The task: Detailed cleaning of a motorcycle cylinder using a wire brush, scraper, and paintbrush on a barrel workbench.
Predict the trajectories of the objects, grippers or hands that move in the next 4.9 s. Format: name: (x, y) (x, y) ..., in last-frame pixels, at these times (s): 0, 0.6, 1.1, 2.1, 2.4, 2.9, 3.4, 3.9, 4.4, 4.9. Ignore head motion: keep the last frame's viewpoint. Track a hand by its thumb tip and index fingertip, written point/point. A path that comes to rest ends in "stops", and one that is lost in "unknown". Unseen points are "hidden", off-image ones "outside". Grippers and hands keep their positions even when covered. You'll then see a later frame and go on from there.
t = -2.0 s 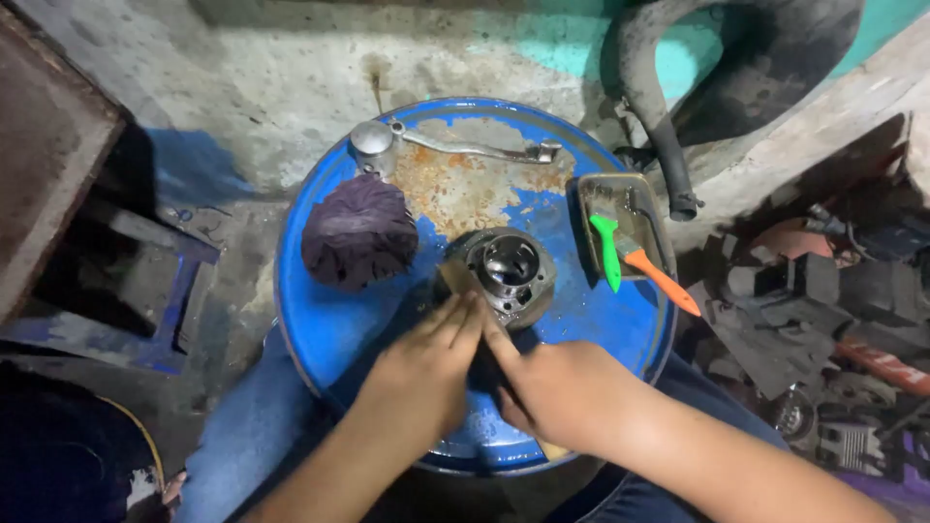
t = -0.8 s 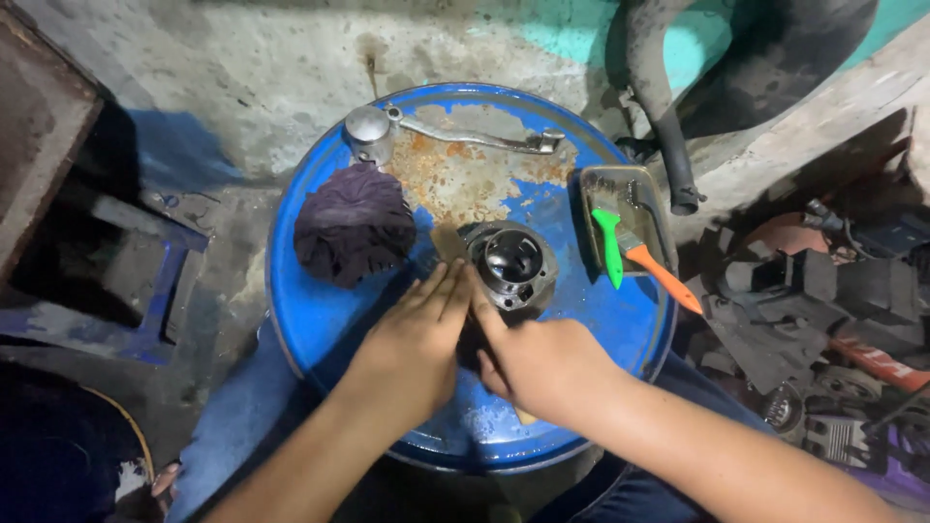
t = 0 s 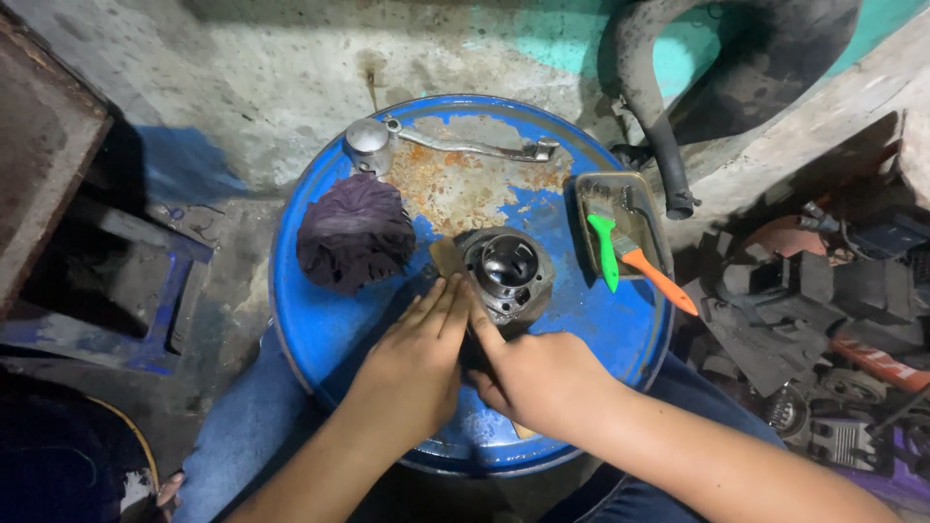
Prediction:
wooden-handled wire brush: (478, 331) (487, 340) (492, 350) (493, 333) (484, 328) (493, 316) (502, 332) (505, 353) (500, 361) (496, 356)
left hand: (448, 365)/(465, 289) (438, 351)/(466, 293) (460, 353)/(481, 300) (444, 354)/(475, 291) (444, 340)/(471, 293) (447, 336)/(472, 296) (445, 364)/(480, 307) (442, 374)/(478, 318) (443, 378)/(476, 329) (448, 365)/(475, 324)
right hand: (477, 379)/(470, 290) (492, 375)/(471, 288) (499, 386)/(486, 320) (497, 369)/(476, 289) (495, 369)/(475, 301) (530, 358)/(491, 305) (538, 367)/(488, 308) (526, 386)/(485, 321) (523, 399)/(484, 328) (519, 390)/(479, 328)

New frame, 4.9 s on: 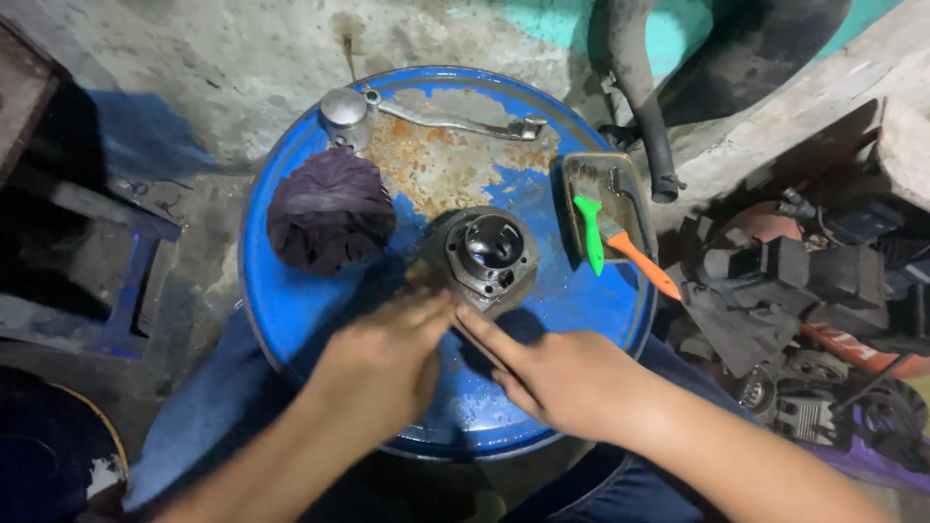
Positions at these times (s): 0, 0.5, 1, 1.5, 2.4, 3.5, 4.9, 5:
wooden-handled wire brush: (480, 340) (476, 334) (472, 323) (460, 312) (453, 296) (459, 293) (464, 323) (457, 300)
left hand: (430, 349)/(459, 307) (428, 338)/(458, 294) (422, 326)/(455, 280) (422, 317)/(445, 287) (411, 297)/(434, 263) (412, 280)/(440, 258) (422, 331)/(453, 284) (422, 299)/(443, 271)
right hand: (503, 374)/(463, 311) (499, 368)/(462, 306) (494, 355)/(457, 292) (490, 345)/(455, 283) (469, 326)/(445, 270) (470, 321)/(456, 271) (479, 365)/(458, 285) (468, 334)/(460, 277)

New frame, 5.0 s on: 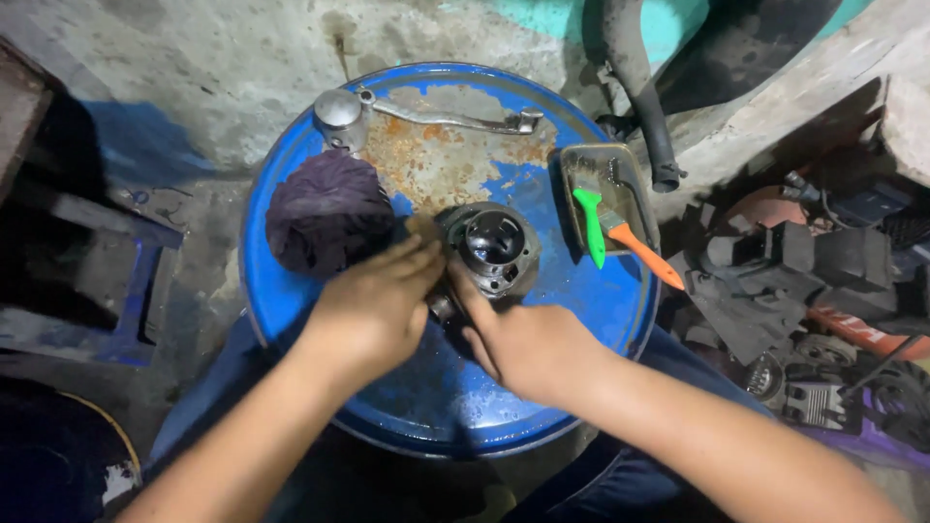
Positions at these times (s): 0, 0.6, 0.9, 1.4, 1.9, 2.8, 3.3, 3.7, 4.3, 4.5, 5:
wooden-handled wire brush: (456, 298) (457, 293) (477, 328) (480, 329) (484, 328) (456, 293) (450, 286) (459, 302) (460, 292) (467, 314) (473, 314)
left hand: (422, 298)/(442, 269) (418, 290)/(435, 261) (427, 326)/(450, 297) (438, 321)/(447, 309) (439, 326)/(453, 298) (410, 296)/(437, 261) (418, 298)/(438, 255) (426, 321)/(448, 268) (424, 299)/(445, 260) (422, 316)/(447, 280) (428, 316)/(451, 281)
right hand: (468, 332)/(458, 275) (473, 329)/(454, 264) (502, 363)/(467, 297) (507, 358)/(466, 295) (513, 353)/(470, 297) (476, 329)/(450, 268) (467, 320)/(447, 260) (483, 337)/(460, 274) (474, 326)/(448, 263) (487, 345)/(456, 283) (498, 347)/(463, 285)

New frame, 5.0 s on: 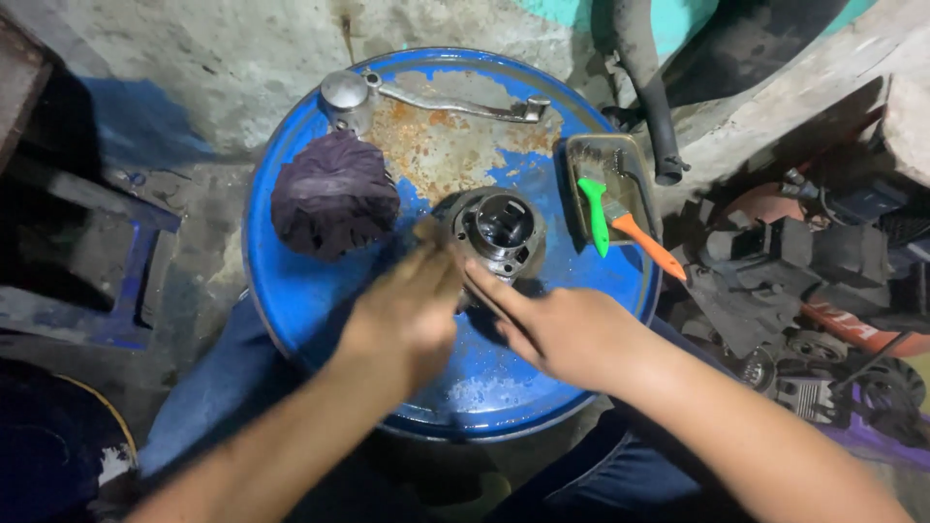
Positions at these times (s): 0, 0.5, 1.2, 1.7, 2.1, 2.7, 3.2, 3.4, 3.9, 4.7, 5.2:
wooden-handled wire brush: (481, 296) (486, 302) (505, 324) (501, 317) (551, 318) (543, 298) (536, 276) (535, 282) (542, 284) (550, 301) (554, 267)
motorcycle engine cylinder: (496, 234) (496, 234) (496, 234) (496, 234) (508, 255) (482, 251) stops
left hand: (435, 297)/(459, 263) (439, 286)/(463, 274) (450, 303)/(476, 299) (454, 287)/(457, 270) (524, 256)/(539, 202) (522, 249)/(498, 208) (513, 238)/(480, 210) (505, 239)/(485, 202) (524, 232)/(485, 198) (511, 236)/(485, 205) (544, 212)/(518, 186)
right hand: (506, 329)/(471, 267) (512, 330)/(475, 282) (532, 346)/(488, 298) (526, 341)/(484, 293) (590, 343)/(594, 306) (569, 283)/(599, 275) (563, 255)/(582, 276) (570, 272)/(579, 286) (554, 262)/(566, 264) (610, 289)/(571, 287) (532, 228)/(550, 271)

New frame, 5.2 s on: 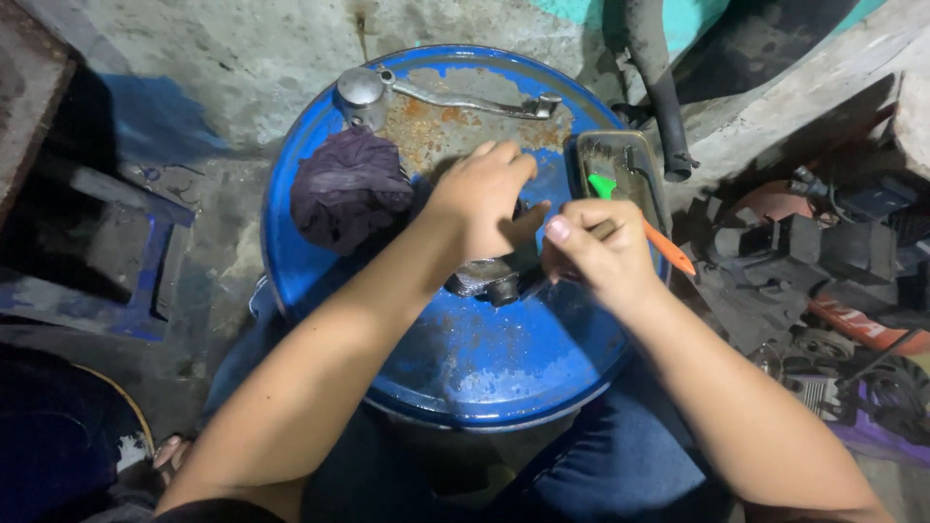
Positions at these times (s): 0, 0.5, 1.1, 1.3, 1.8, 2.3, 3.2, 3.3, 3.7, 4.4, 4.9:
wooden-handled wire brush: (564, 257) (555, 259) (561, 252) (565, 246) (576, 239) (573, 227) (576, 247) (565, 244) (560, 240) (576, 254) (562, 247)
left hand: (553, 205)/(528, 180) (534, 207)/(515, 209) (536, 206)/(516, 209) (540, 202)/(522, 205) (534, 203)/(517, 222) (535, 207)/(515, 213) (522, 208)/(520, 212) (530, 198)/(521, 209) (538, 205)/(523, 215) (534, 200)/(516, 212) (530, 201)/(518, 211)
right hand: (543, 219)/(560, 262) (527, 222)/(546, 269) (531, 214)/(542, 259) (551, 214)/(539, 225) (553, 172)/(553, 231) (548, 179)/(552, 234) (566, 174)/(563, 229) (553, 181)/(550, 228) (542, 195)/(554, 232) (568, 195)/(576, 245) (536, 206)/(545, 241)

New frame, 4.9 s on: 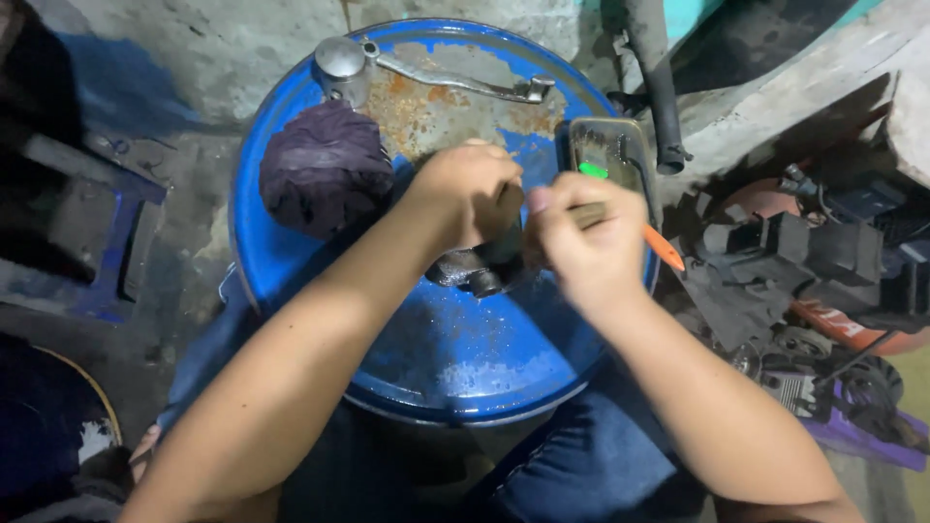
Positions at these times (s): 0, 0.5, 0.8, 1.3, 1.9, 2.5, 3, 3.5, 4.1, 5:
wooden-handled wire brush: (549, 237) (539, 237) (539, 235) (543, 234) (539, 231) (527, 239) (546, 222) (545, 234) (538, 243) (532, 234)
right hand: (522, 191)/(531, 229) (525, 201)/(531, 234) (526, 201)/(530, 230) (516, 205)/(531, 235) (515, 210)/(526, 230) (493, 212)/(511, 241) (531, 176)/(535, 220) (529, 191)/(538, 233) (515, 206)/(528, 235) (504, 196)/(520, 227)

